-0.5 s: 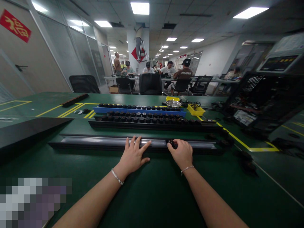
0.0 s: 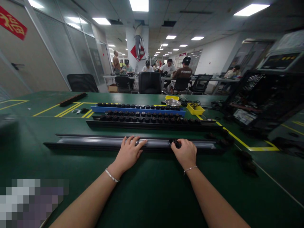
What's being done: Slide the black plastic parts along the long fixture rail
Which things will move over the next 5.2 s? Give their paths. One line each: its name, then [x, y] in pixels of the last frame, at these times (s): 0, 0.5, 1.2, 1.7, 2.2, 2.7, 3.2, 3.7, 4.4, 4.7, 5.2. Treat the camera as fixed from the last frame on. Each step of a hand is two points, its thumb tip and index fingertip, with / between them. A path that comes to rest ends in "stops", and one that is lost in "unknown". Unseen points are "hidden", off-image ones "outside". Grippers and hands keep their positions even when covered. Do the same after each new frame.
black plastic socket part: [176, 144] [182, 144] [187, 143] [189, 144] [191, 144] [195, 144] [199, 144] [202, 144] [212, 145] [218, 145] [221, 145]
left hand: [140, 150]/[146, 141] [140, 149]/[145, 142] [140, 149]/[144, 143] [140, 149]/[145, 143] [139, 149]/[145, 144] [139, 149]/[145, 145] [138, 149]/[145, 144] [139, 150]/[145, 143] [144, 155]/[152, 144] stops
right hand: [174, 143]/[177, 144] [180, 143]/[183, 144] [185, 143]/[188, 143] [188, 143]/[190, 144] [190, 144]/[192, 143] [193, 144]/[195, 143] [196, 143]/[198, 143] [199, 143]/[203, 143] [207, 144]/[212, 144] [212, 144]/[216, 144] [215, 144]/[219, 144]

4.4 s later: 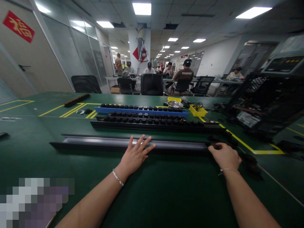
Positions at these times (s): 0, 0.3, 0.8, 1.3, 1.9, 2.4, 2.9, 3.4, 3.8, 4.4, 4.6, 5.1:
black plastic socket part: [216, 147] [222, 148] [225, 148] [226, 148] [231, 149] [232, 148] [232, 148] [243, 151] [236, 140] hidden hidden hidden
empty long black rail: [139, 145] [139, 145] [139, 145] [139, 145] [139, 145] [139, 145] [139, 145] [139, 145] [139, 145] [139, 145] [142, 137] [142, 133]
long black rail filled with socket parts: [156, 126] [156, 126] [156, 126] [156, 126] [156, 126] [156, 126] [156, 126] [156, 126] [156, 126] [157, 122] [157, 121] [159, 117]
left hand: [148, 156]/[156, 146] [149, 157]/[157, 146] [147, 155]/[155, 145] [146, 154]/[155, 145] [145, 154]/[154, 145] [146, 154]/[152, 146] [145, 151]/[151, 146] [145, 150]/[151, 146] [145, 150]/[151, 146] [146, 144]/[152, 140] [147, 142]/[152, 138] [150, 139]/[151, 133]
right hand: [211, 146]/[215, 146] [216, 146]/[219, 146] [219, 146]/[222, 147] [219, 146]/[223, 146] [223, 146]/[227, 147] [224, 146]/[227, 147] [224, 146]/[228, 147] [234, 148]/[238, 149] [230, 136]/[231, 136] [199, 130]/[204, 125] [201, 128]/[204, 124] [210, 126]/[216, 120]

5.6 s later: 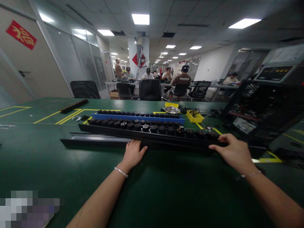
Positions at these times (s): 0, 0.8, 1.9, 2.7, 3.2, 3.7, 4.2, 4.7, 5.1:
long black rail filled with socket parts: [153, 136] [135, 163] [132, 157] [129, 157] [125, 156] stops
black plastic socket part: [209, 134] [201, 162] [180, 157] [178, 157] [174, 157] [171, 155] [178, 155] [179, 155] [180, 155]
black plastic socket part: hidden [179, 160] [161, 155] [163, 154] [160, 154] stops
left hand: [145, 147]/[143, 144] [128, 164]/[132, 166] [129, 158]/[132, 165] [164, 163]/[164, 152] [163, 162]/[162, 150] [162, 161]/[164, 152] [160, 164]/[167, 159] stops
right hand: [210, 143]/[218, 141] [198, 169]/[207, 169] [177, 164]/[182, 159] [174, 161]/[176, 157] [169, 158]/[173, 153] [169, 154]/[171, 148] [175, 155]/[176, 149] [176, 155]/[178, 149] [178, 155]/[179, 149]

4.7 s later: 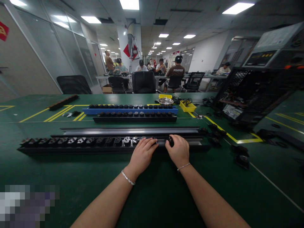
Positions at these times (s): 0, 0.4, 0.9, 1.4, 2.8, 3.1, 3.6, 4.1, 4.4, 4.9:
black plastic socket part: [171, 141] [172, 141] [176, 141] [177, 140] [185, 140] [187, 140] [190, 140] [193, 140] [194, 140] [195, 140]
left hand: [152, 150]/[159, 145] [152, 150]/[159, 145] [151, 150]/[159, 145] [159, 158]/[167, 149] stops
right hand: [168, 141]/[170, 136] [170, 141]/[171, 136] [174, 141]/[175, 136] [173, 140]/[177, 136] [182, 140]/[186, 139] [184, 140]/[188, 139] [186, 140]/[190, 138] [189, 140]/[192, 139] stops

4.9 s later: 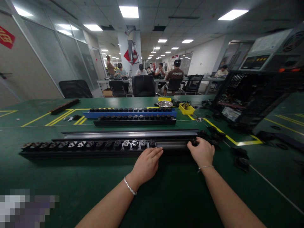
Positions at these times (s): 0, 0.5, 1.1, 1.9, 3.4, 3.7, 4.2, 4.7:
black plastic socket part: [195, 142] [198, 142] [200, 142] [203, 142] [211, 142] [217, 143] [217, 141] [215, 139]
right hand: [190, 142]/[194, 142] [193, 143]/[197, 142] [195, 142]/[199, 141] [198, 142]/[203, 140] [205, 142]/[209, 141] [210, 143]/[215, 142] [210, 141]/[216, 142] unknown

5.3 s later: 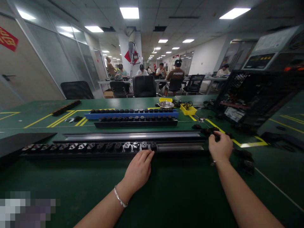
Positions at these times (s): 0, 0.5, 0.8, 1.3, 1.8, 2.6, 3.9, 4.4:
black plastic socket part: [153, 146] [155, 146] [156, 147] [157, 148] [159, 148] [159, 147] [162, 146] [162, 147]
left hand: [149, 163]/[156, 152] [145, 166]/[151, 155] stops
right hand: [211, 136]/[212, 133] [150, 148]/[153, 143] [153, 148]/[155, 143] [153, 149]/[155, 144] [155, 149]/[157, 144] [156, 148]/[158, 143] [157, 147]/[161, 145] [158, 146]/[162, 145]

